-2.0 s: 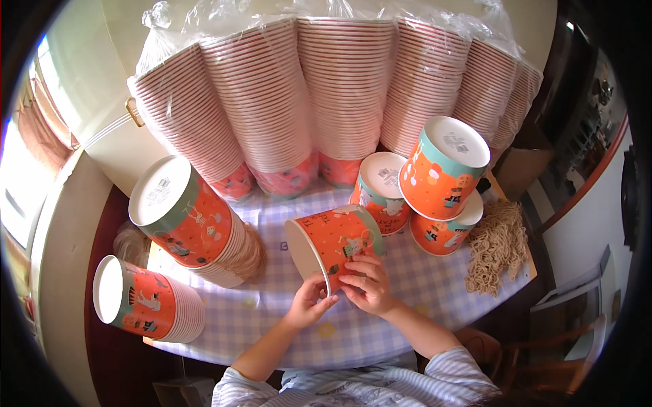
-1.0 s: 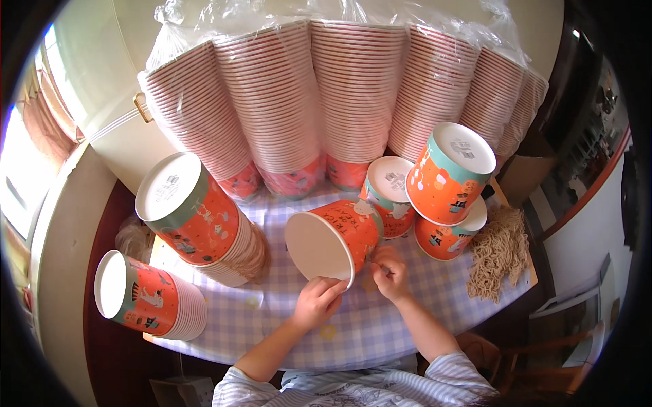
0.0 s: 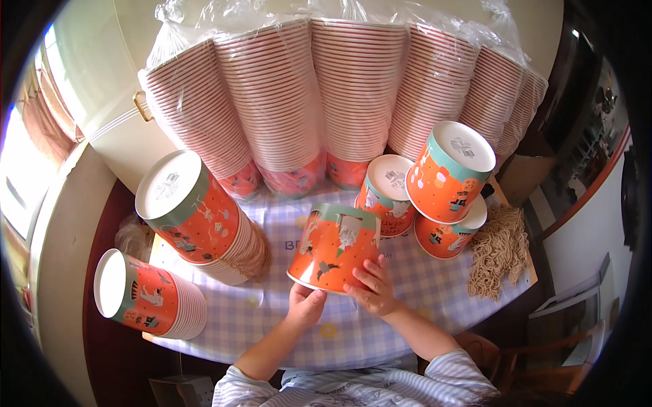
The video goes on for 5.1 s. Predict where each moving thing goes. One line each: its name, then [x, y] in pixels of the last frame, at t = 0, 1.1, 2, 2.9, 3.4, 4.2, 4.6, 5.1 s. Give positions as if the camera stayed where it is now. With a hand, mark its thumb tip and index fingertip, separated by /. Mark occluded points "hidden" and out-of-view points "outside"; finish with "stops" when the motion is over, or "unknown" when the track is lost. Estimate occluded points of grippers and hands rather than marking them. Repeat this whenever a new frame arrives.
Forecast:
orange paper bucket: [336, 248] [327, 238] [328, 236] [320, 232] [332, 238] [351, 240] stops
piece of tan twine: hidden hidden hidden hidden hidden hidden [469, 261] [406, 253]
left hand: [319, 292]/[316, 266] [336, 287]/[328, 276] [343, 290]/[338, 278] [334, 283]/[331, 272] [328, 276]/[333, 268] [360, 277]/[353, 266] [358, 276]/[350, 267] [367, 270]/[367, 257]
right hand: [354, 288]/[342, 287] [346, 282]/[339, 271] [345, 280]/[349, 275] [351, 289]/[353, 284] [407, 269]/[406, 264] [479, 254]/[482, 254] [452, 256]/[455, 255] [388, 254]/[384, 257]

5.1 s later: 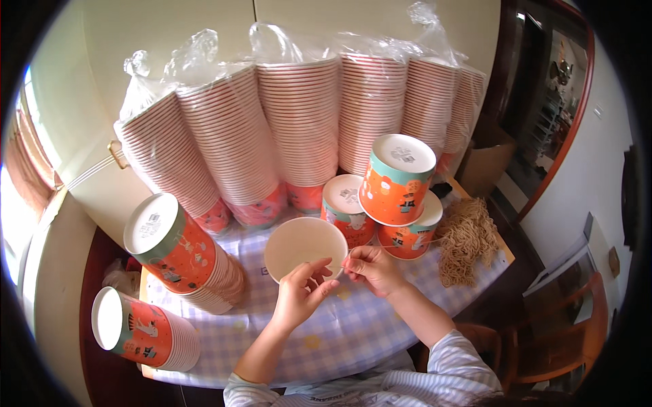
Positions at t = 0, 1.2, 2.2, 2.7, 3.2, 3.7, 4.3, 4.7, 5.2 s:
orange paper bucket: [306, 252] [306, 252] [322, 262] [309, 252] [283, 266] stops
piece of tan twine: [365, 256] [341, 256] [346, 248] [343, 248] [327, 270] [317, 274] [324, 266] [333, 266] [322, 262]
left hand: [333, 277]/[330, 266] [338, 281]/[330, 270] [316, 277]/[314, 275] [320, 280]/[318, 275] [317, 285]/[317, 277] [315, 282]/[311, 282] [317, 274]/[317, 273] [327, 269]/[327, 264] [321, 273]/[318, 268]
right hand: [348, 260]/[345, 264] [343, 258]/[345, 251] [346, 250]/[348, 246] [341, 251]/[340, 244] [338, 264]/[331, 264] [330, 271]/[322, 270] [336, 263]/[333, 257] [341, 263]/[333, 260] [330, 267]/[325, 260]

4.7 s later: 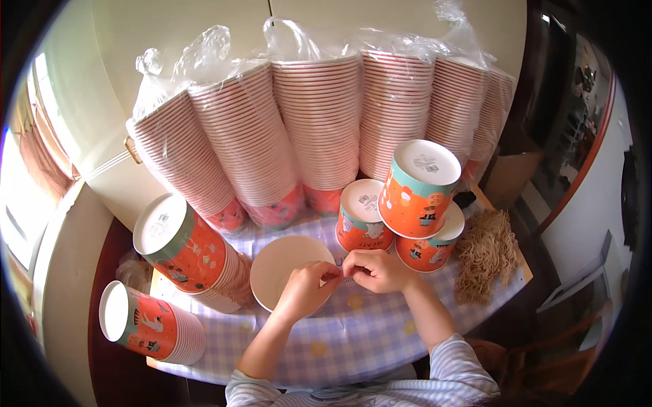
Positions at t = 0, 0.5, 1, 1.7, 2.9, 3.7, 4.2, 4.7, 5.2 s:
piece of tan twine: [344, 277] [334, 272] stops
left hand: [338, 279]/[338, 274] [332, 283]/[328, 277] [326, 280]/[320, 275] [327, 277]/[321, 272] [329, 280]/[326, 279] [331, 280]/[331, 275] [328, 277]/[329, 274] [328, 279]/[322, 266] [327, 278]/[320, 265]
right hand: [353, 275]/[345, 271] [342, 277]/[336, 269] [339, 288]/[337, 284] [334, 281]/[335, 273] [335, 275]/[333, 273] [336, 278]/[335, 274] [336, 277]/[336, 272] [338, 276]/[338, 270] [346, 279]/[342, 274]

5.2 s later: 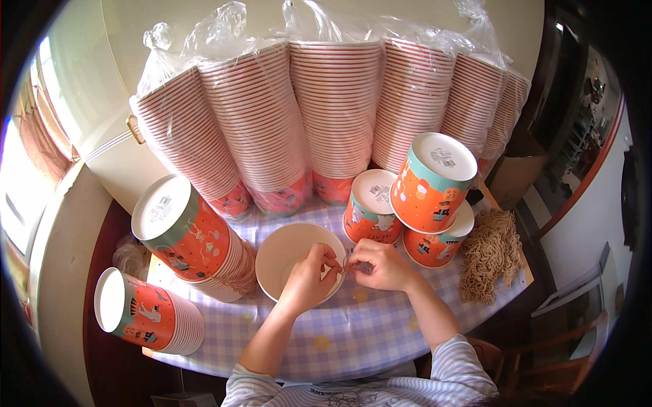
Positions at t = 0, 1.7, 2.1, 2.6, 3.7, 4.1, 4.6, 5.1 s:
left hand: [336, 270]/[330, 256] [342, 263]/[344, 259] [348, 276]/[352, 269] [343, 267]/[347, 267] [338, 270]/[329, 260] [334, 268]/[327, 253] [338, 271]/[337, 265] [336, 266]/[337, 261]
right hand: [355, 272]/[352, 266] [359, 267]/[357, 258] [359, 268]/[356, 265] [359, 267]/[352, 260] [342, 276]/[347, 260] [341, 270]/[347, 259] [345, 260]/[352, 248] [346, 260]/[352, 249]

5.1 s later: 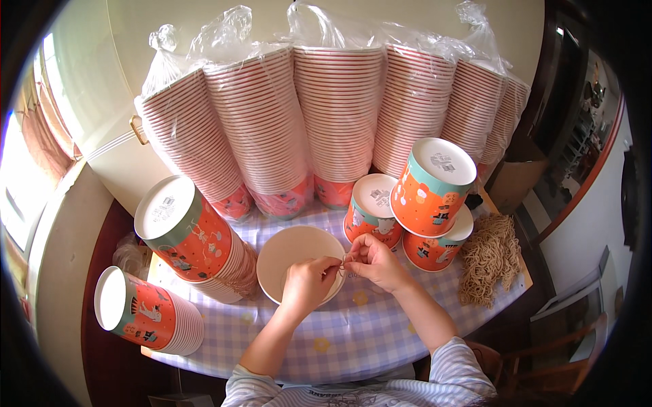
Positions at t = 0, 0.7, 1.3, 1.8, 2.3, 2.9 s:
right hand: [346, 263]/[352, 251] [347, 265]/[352, 253] [347, 264]/[348, 256] [353, 268]/[350, 265] [344, 273]/[344, 263] [349, 263]/[349, 260]

